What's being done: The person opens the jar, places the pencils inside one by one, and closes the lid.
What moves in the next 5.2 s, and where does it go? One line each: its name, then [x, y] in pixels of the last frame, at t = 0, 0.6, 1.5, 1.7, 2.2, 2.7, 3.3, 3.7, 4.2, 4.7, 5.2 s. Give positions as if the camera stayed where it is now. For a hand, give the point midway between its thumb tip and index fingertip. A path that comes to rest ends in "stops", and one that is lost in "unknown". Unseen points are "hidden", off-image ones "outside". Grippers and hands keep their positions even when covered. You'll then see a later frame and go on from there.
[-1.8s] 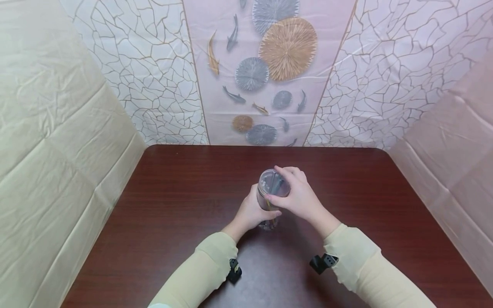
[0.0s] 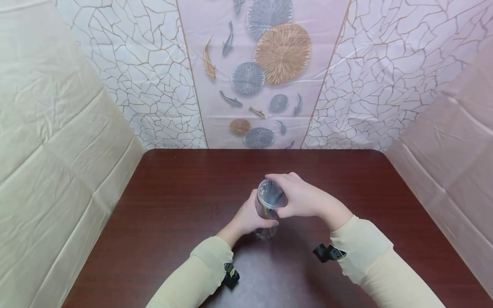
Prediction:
right hand: [276, 191] [270, 197] [271, 192] [274, 191] [264, 191] [268, 202] [267, 197] [265, 196] [267, 200] [266, 200] [267, 192]

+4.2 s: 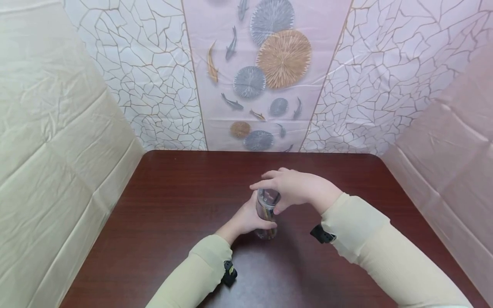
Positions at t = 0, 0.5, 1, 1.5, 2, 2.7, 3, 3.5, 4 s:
right hand: [268, 200] [267, 200] [268, 192] [269, 186] [262, 202] [262, 193] [261, 190] [265, 183] [283, 197]

